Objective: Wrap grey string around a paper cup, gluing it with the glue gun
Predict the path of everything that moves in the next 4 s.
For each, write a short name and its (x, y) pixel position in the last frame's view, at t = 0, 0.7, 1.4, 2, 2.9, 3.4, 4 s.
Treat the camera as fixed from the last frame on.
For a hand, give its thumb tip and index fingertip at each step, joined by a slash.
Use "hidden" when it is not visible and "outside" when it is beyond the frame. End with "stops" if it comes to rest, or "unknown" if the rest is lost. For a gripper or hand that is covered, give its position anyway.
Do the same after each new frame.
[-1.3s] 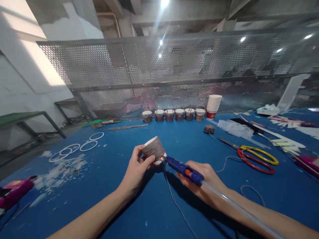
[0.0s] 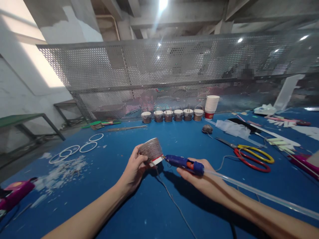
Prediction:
string-wrapped paper cup: (152, 152) (151, 152) (150, 150) (152, 152) (154, 160) stops
blue hot glue gun: (185, 164) (186, 160) (187, 146) stops
grey string: (173, 200) (173, 200) (173, 200) (180, 208) (199, 213) stops
left hand: (150, 156)/(149, 147) (146, 156)/(149, 145) (149, 153)/(144, 145) (152, 157)/(145, 149) (156, 161)/(153, 158) (158, 165)/(156, 155) (156, 164)/(155, 154)
right hand: (178, 170)/(190, 178) (180, 165)/(191, 175) (184, 149)/(187, 153) (153, 170)/(160, 165) (163, 164)/(162, 165) (164, 165)/(162, 170) (166, 163)/(165, 168)

